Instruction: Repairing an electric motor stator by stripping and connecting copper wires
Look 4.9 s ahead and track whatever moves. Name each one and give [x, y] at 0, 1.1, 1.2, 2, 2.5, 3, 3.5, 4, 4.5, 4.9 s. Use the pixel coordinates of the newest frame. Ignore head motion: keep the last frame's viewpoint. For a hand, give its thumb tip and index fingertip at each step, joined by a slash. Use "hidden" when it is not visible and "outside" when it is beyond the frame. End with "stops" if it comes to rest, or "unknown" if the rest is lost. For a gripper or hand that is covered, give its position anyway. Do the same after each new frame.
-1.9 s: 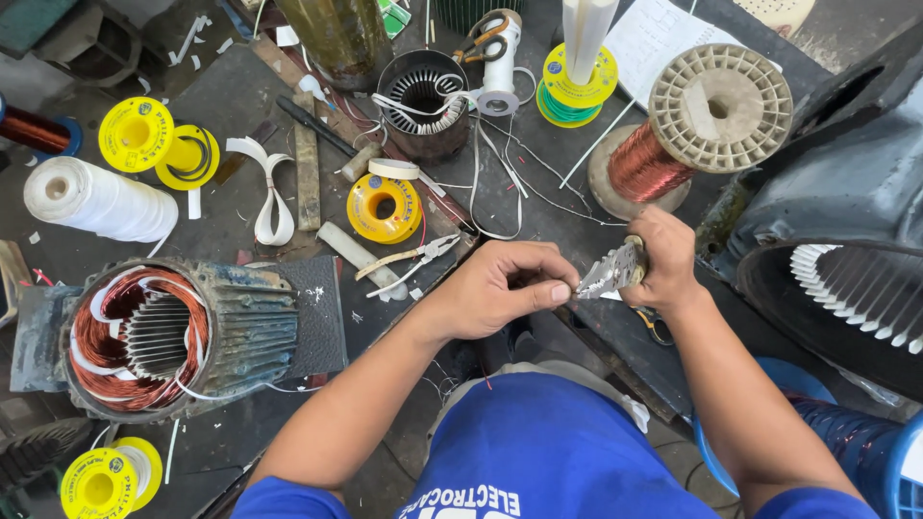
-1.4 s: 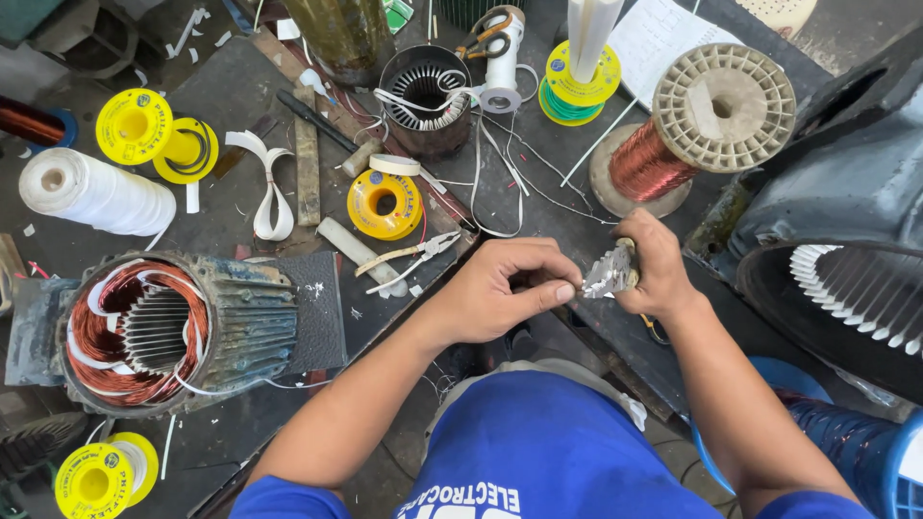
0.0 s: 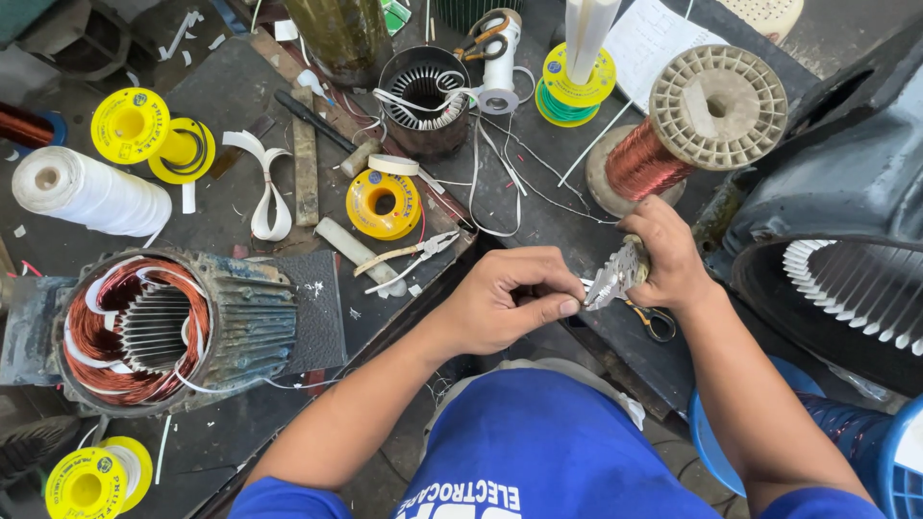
wire stripper with beige handles: [620, 270] [589, 300] [586, 303] [536, 288] [559, 219] stops
short piece of copper wire: hidden hidden [547, 268] [477, 246] [422, 250] [380, 290] [434, 401] [476, 465] outside outside
left hand: [581, 299]/[591, 299] [533, 278]/[544, 267] [532, 276]/[540, 267] [467, 244]/[468, 241] [420, 269]/[425, 262] [367, 288]/[375, 283] [367, 355]/[360, 342] [400, 451]/[371, 438] outside outside
right hand: [617, 255]/[618, 227] [601, 338]/[596, 307] [600, 343]/[593, 319] [535, 337]/[538, 316] [544, 253]/[550, 213] [429, 348]/[413, 348] [449, 407]/[440, 419] [428, 450]/[425, 455] outside outside

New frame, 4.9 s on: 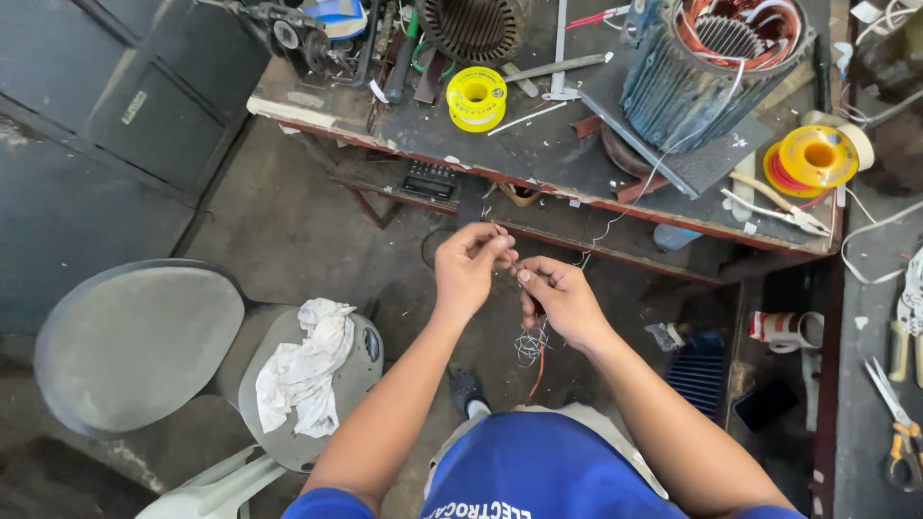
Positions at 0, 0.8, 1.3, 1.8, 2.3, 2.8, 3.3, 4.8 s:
short piece of copper wire: [538, 326] [578, 303] [600, 319] [596, 329] [573, 333] [523, 287] [556, 262] [568, 246]
long white lacing tape: [532, 342] [532, 342] [532, 342] [532, 342] [532, 342] [532, 342] [532, 342] [593, 262]
left hand: [504, 239]/[505, 232] [529, 252]/[532, 245] [547, 262]/[553, 259] [533, 258]/[538, 257] [542, 253]/[548, 249] [495, 206]/[506, 199] [557, 250]/[555, 231] [577, 200]/[586, 200]
right hand: [522, 275]/[512, 279] [556, 296]/[546, 305] [564, 306]/[553, 318] [561, 312]/[549, 323] [542, 282]/[535, 282] [542, 316]/[523, 316] [565, 282]/[549, 282] [634, 175]/[633, 182]

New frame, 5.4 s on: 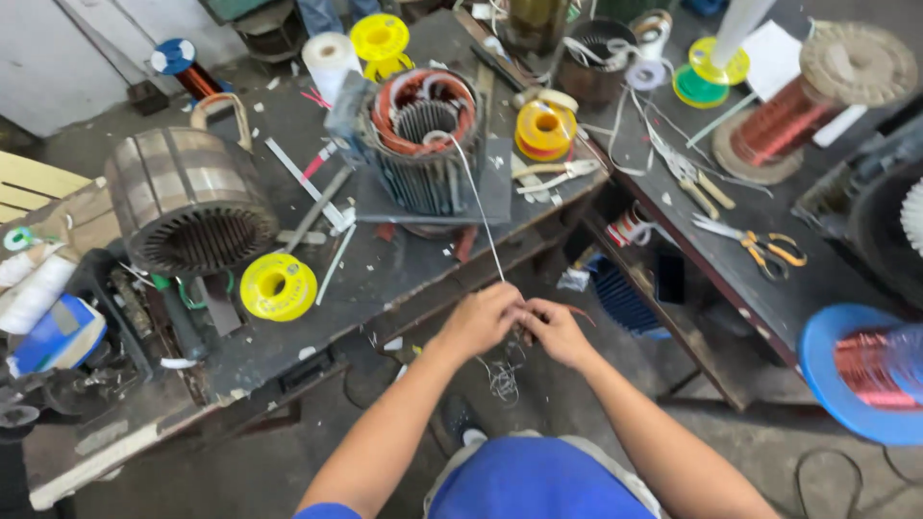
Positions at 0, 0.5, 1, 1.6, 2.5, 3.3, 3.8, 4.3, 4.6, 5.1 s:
short piece of copper wire: [555, 307] [534, 315] [666, 360] [784, 402] hidden [561, 329] [362, 261] [627, 352] [875, 438] [788, 393]
long white lacing tape: [499, 271] [609, 347] [705, 432] [700, 435] [815, 488] outside [825, 515] outside outside [873, 516]
left hand: [520, 313]/[517, 308] [521, 309]/[518, 303] [644, 394]/[640, 390] [764, 447]/[740, 430] [623, 426]/[615, 418] [550, 399]/[548, 367] [368, 324]/[342, 322] [792, 468]/[767, 435] [869, 514]/[840, 475] [770, 461]/[778, 427]
right hand: [517, 315]/[514, 321] [680, 379]/[673, 381] [728, 444]/[717, 443] [804, 468]/[796, 470] outside/[913, 464] outside outside outside outside outside

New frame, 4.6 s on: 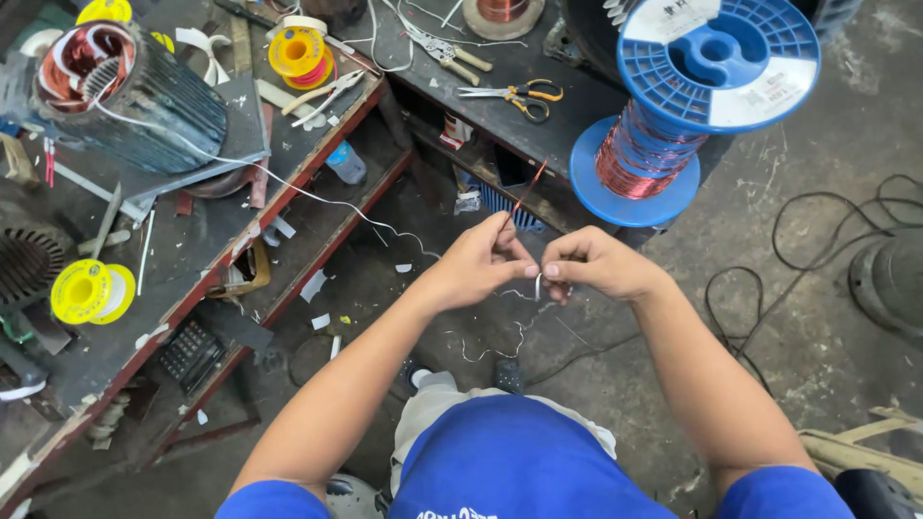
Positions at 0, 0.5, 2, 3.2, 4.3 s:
short piece of copper wire: [519, 203] [443, 194] hidden hidden [587, 207]
long white lacing tape: [519, 291] [497, 262] [389, 237] [426, 280] [440, 273]
left hand: [536, 268]/[505, 246] [452, 258]/[447, 227] unknown
right hand: [546, 272]/[544, 281] [552, 273]/[554, 286] [706, 253]/[706, 265] [789, 263]/[789, 279] [605, 280]/[605, 291]

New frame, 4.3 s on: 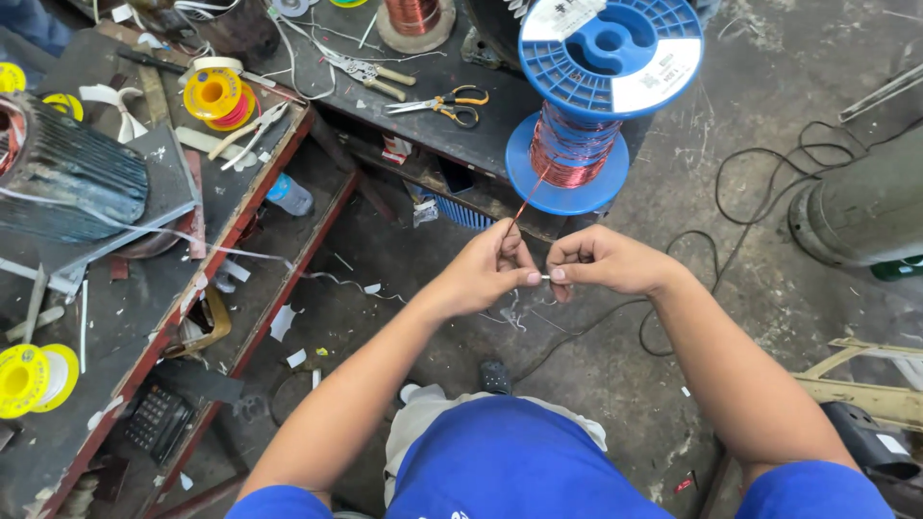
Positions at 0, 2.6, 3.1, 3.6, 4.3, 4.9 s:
short piece of copper wire: [522, 208] hidden hidden hidden [351, 221] [141, 198]
long white lacing tape: [389, 297] [370, 270] [415, 275] [455, 298] [224, 318] [171, 284]
right hand: [549, 277]/[553, 287] [704, 278]/[705, 288] [825, 267]/[819, 283] outside [351, 243]/[349, 239] [165, 226]/[172, 234]

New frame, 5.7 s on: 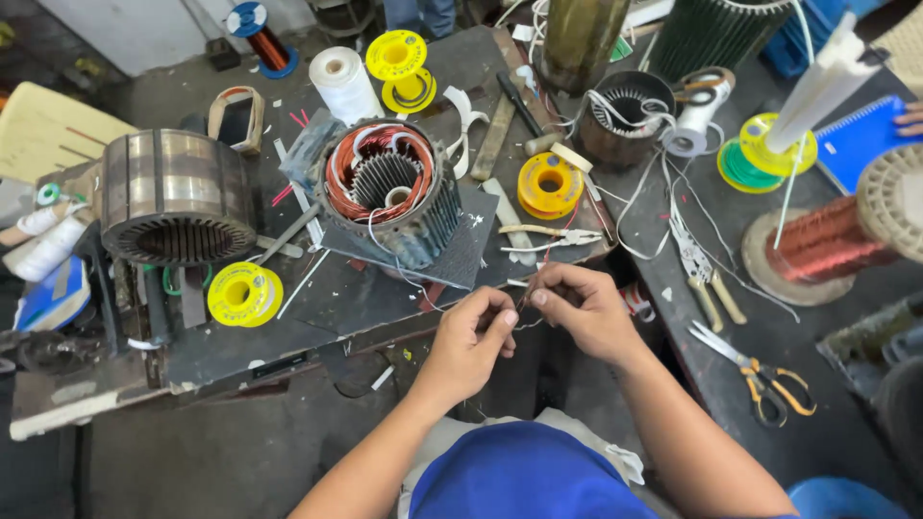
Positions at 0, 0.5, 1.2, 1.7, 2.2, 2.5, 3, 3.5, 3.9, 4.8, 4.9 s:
short piece of copper wire: [541, 267] [503, 257] [491, 254] [497, 268] [524, 266] [499, 273] [537, 262] [538, 269] [524, 265] stops
long white lacing tape: [525, 324] [506, 328] [475, 316] [476, 327] [500, 302] [497, 295] [495, 296] [503, 292] [485, 301] stops
left hand: [510, 311]/[514, 317] [473, 293]/[479, 301] [455, 292]/[463, 300] [463, 300]/[467, 302] [476, 314]/[477, 313] [474, 316]/[477, 317] [471, 305]/[475, 316] [475, 301]/[482, 310] [475, 299]/[485, 309] [477, 289]/[482, 300] [477, 288]/[482, 299]
right hand: [531, 293]/[532, 298] [499, 278]/[499, 273] [482, 287]/[484, 281] [485, 292]/[485, 287] [497, 273]/[504, 249] [509, 280]/[495, 269] [515, 308]/[518, 308] [558, 303]/[564, 306] [512, 299]/[512, 283] [495, 280]/[499, 271] [494, 279]/[498, 271]

